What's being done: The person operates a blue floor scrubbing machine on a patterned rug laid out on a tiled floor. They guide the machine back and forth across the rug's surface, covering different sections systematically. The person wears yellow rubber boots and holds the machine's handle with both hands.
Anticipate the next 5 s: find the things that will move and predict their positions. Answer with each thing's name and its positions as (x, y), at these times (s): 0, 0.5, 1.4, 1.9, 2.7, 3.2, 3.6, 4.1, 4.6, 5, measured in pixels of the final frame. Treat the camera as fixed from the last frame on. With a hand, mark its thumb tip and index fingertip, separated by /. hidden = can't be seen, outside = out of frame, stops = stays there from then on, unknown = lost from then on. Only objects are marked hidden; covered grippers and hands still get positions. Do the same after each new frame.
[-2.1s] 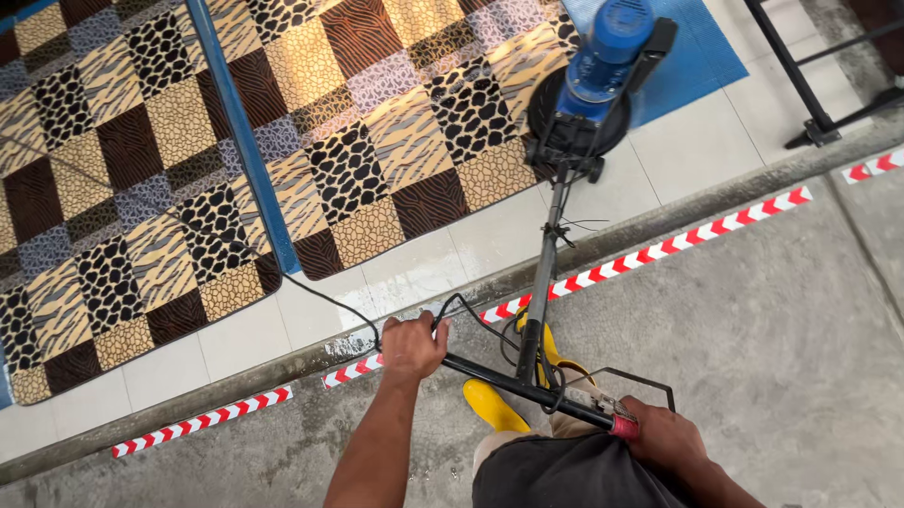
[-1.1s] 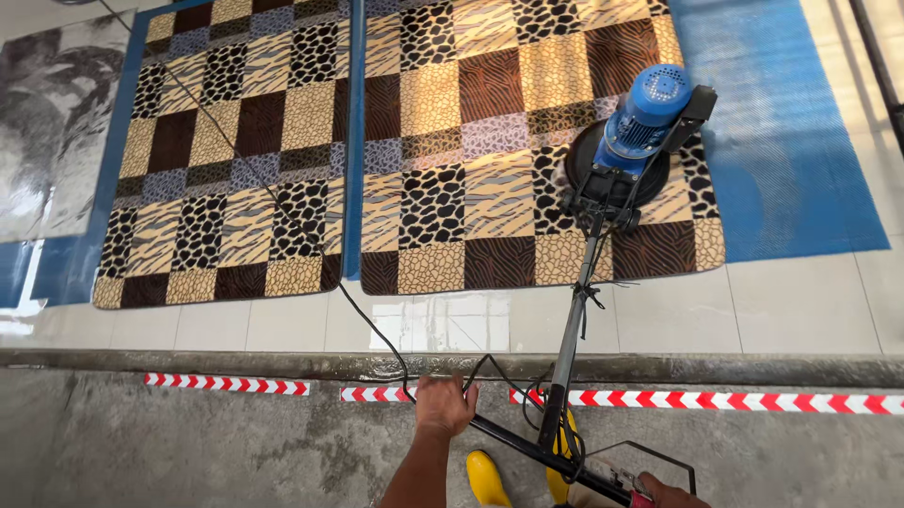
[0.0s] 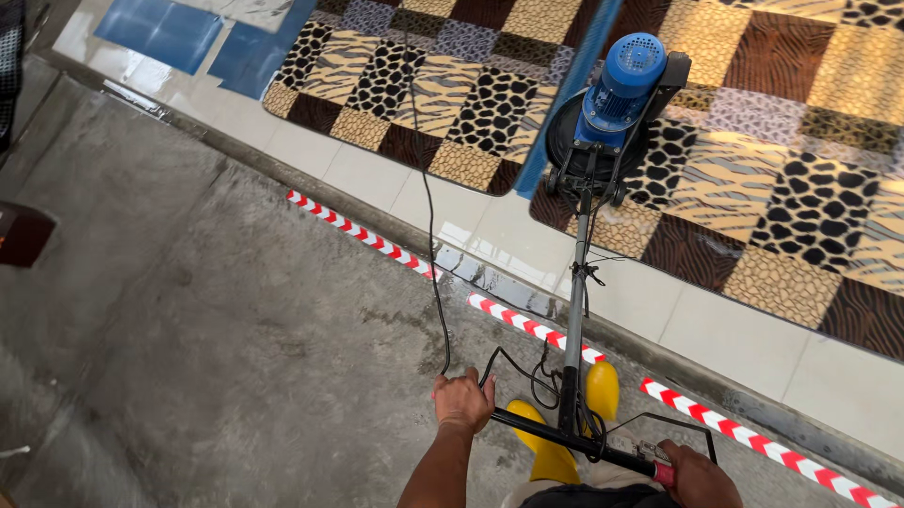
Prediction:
blue floor scrubbing machine: (597, 141) (478, 116) (282, 72) (192, 46) (182, 2) (179, 30) (190, 51) (206, 69) (218, 97) (280, 87)
black power cord: (432, 268) (394, 251) (292, 208) (211, 174) (156, 137) (132, 156) (114, 136) (141, 154) (148, 149) (264, 170)
left hand: (492, 377)/(471, 387) (409, 361)/(394, 375) (270, 269)/(269, 288) (187, 212)/(190, 232) (89, 173)/(85, 189) (56, 179)/(55, 190) (75, 178)/(90, 169) (121, 187)/(135, 187) (124, 201)/(141, 198) (246, 175)/(247, 178)
right hand: (670, 484)/(662, 448) (589, 399)/(578, 386) (442, 265)/(433, 245) (340, 198)/(333, 189) (240, 190)/(242, 187) (179, 243)/(184, 238) (151, 258)/(166, 252) (166, 268)/(178, 264) (177, 285)/(195, 269) (163, 266)/(189, 251)

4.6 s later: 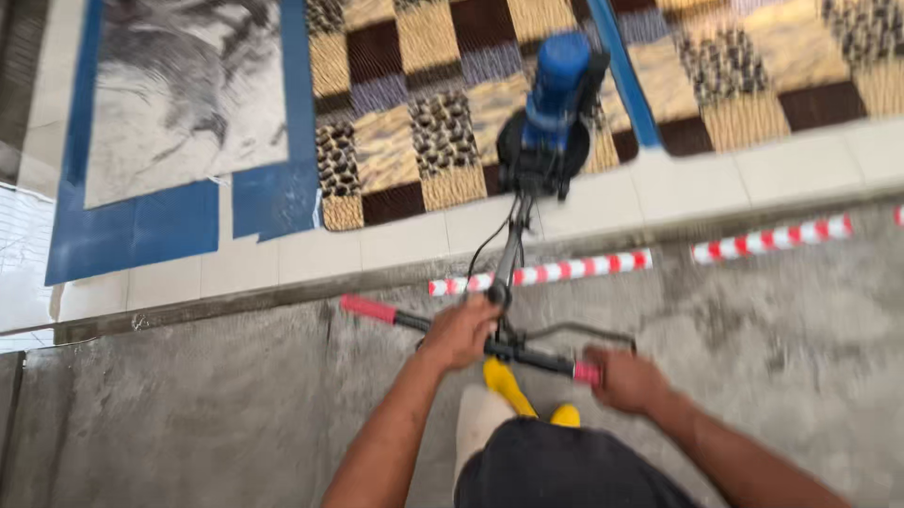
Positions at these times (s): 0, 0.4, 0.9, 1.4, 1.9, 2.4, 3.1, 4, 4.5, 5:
blue floor scrubbing machine: (544, 145) (565, 113) (595, 101) (674, 94) (751, 79) (751, 79) (650, 79) (606, 49) (587, 84) (554, 144)
black power cord: (477, 257) (499, 244) (506, 263) (762, 226) (535, 198) (520, 184) (443, 237) (454, 191) (462, 283) (516, 318)
left hand: (493, 331)/(499, 318) (491, 259)/(477, 267) (508, 265)/(505, 272) (691, 261)/(718, 264) (578, 170)/(578, 157) (532, 156)/(527, 155) (442, 205)/(439, 203) (449, 169)/(440, 170) (448, 266)/(439, 267) (482, 402)/(471, 402)
right hand: (596, 390)/(587, 363) (574, 378)/(570, 347) (544, 385)/(549, 368) (531, 347)/(529, 336) (543, 283)/(548, 268) (531, 263)/(540, 250) (468, 316)/(476, 297) (488, 272)/(493, 254) (501, 370)/(504, 345) (574, 487)/(561, 450)

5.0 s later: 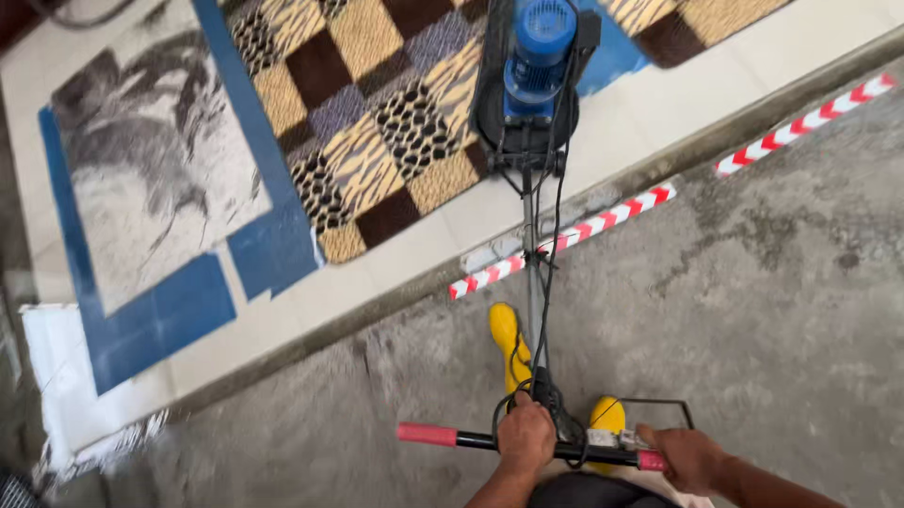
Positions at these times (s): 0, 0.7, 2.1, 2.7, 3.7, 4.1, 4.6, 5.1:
blue floor scrubbing machine: (528, 110) (477, 140) (332, 94) (418, 60) (510, 32) (490, 26) (390, 23) (269, 0)
black power cord: (547, 310) (518, 391) (353, 310) (397, 307) (509, 294) (510, 290) (442, 261) (298, 203)
left hand: (539, 412)/(528, 413) (502, 425)/(492, 429) (318, 319)/(315, 325) (365, 306)/(359, 310) (490, 290)/(481, 294) (489, 288)/(479, 292) (420, 258)/(414, 266) (270, 190)/(268, 200)
right hand: (666, 472)/(639, 434) (648, 477)/(624, 453) (443, 336)/(438, 317) (495, 351)/(481, 329) (606, 342)/(593, 322) (607, 324)/(588, 304) (531, 277)/(516, 263) (380, 212)/(375, 198)

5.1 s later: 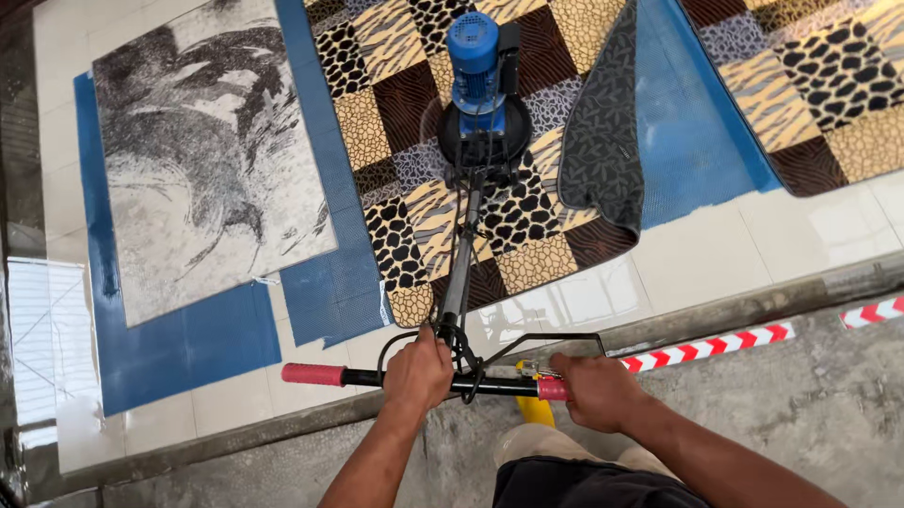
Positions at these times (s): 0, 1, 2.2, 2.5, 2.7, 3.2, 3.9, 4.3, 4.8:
blue floor scrubbing machine: (483, 127) (574, 128) (724, 109) (730, 117) (726, 139) (722, 234) (738, 209) (723, 132) (726, 66)
black power cord: (469, 361) (474, 361) (600, 334) (626, 367) (627, 389) (613, 488) (627, 466) (671, 309) (735, 217)
left hand: (442, 343)/(429, 344) (459, 329)/(446, 329) (600, 323)/(580, 320) (629, 351)/(606, 351) (630, 379)/(607, 376) (614, 483)/(592, 471) (626, 468)/(608, 459) (692, 343)/(682, 335) (728, 251)/(748, 238)
right hand: (575, 401)/(565, 377) (561, 436)/(556, 403) (694, 426)/(683, 395) (729, 450)/(725, 413) (749, 481)/(741, 444) outside outside (731, 491)/(723, 474) (684, 377)/(667, 340)

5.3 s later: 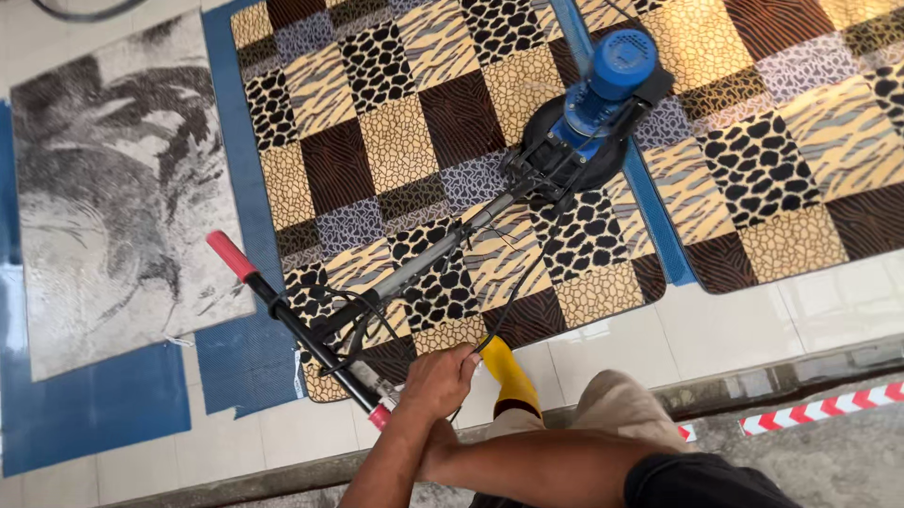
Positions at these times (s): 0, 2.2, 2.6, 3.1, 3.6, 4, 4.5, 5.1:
blue floor scrubbing machine: (576, 141) (571, 142) (571, 142) (536, 157) (591, 169) (615, 162) (557, 132) (524, 89)
black power cord: (508, 303) (390, 381) (394, 386) (394, 386) (394, 386) (394, 386) (394, 386) (413, 347)
left hand: (476, 354)/(471, 359) (297, 403)/(322, 409) (362, 490)/(347, 485) (342, 371)/(344, 354) (468, 462)/(457, 436) (545, 497)/(543, 463) (547, 423)/(537, 375) (496, 368)/(496, 360)
right hand: (391, 450)/(393, 415) (511, 144)/(480, 121) (507, 414)/(527, 410) (500, 493)/(506, 469) (656, 495)/(646, 458) (762, 506)/(752, 477) (775, 465)/(761, 433) (784, 397)/(771, 375)

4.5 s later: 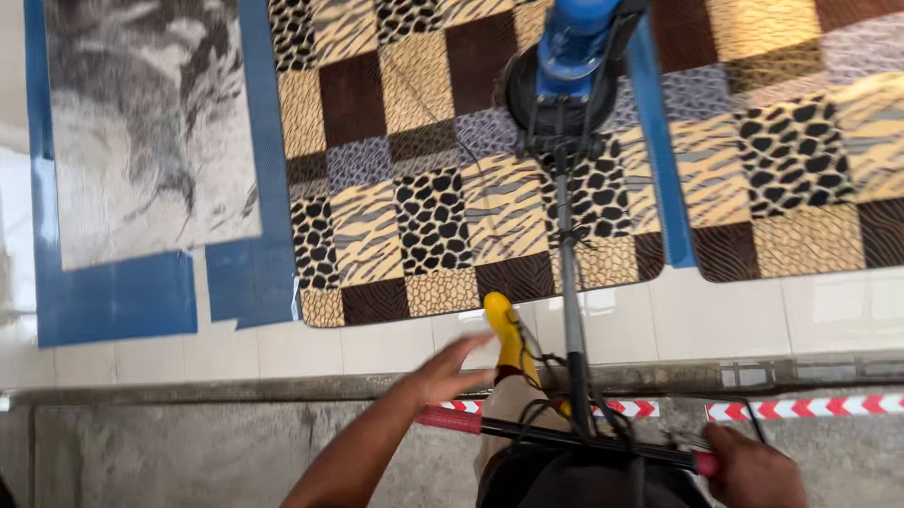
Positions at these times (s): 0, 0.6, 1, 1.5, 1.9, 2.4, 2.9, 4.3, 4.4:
blue floor scrubbing machine: (562, 90) (542, 38) outside outside outside outside outside outside outside
black power cord: (525, 346) (380, 316) (490, 301) (521, 181) (495, 90) outside outside (692, 125) (736, 146)
left hand: (489, 392)/(492, 344) (462, 331)/(466, 323) (477, 279)/(450, 308) (479, 209)/(477, 200) (441, 120)/(435, 107) outside outside (798, 126)/(776, 129) (846, 138)/(820, 141)
right hand: (716, 470)/(710, 437) (742, 406)/(736, 381) (745, 333)/(734, 311) (735, 186)/(723, 169) (692, 89)/(679, 70) outside outside outside outside

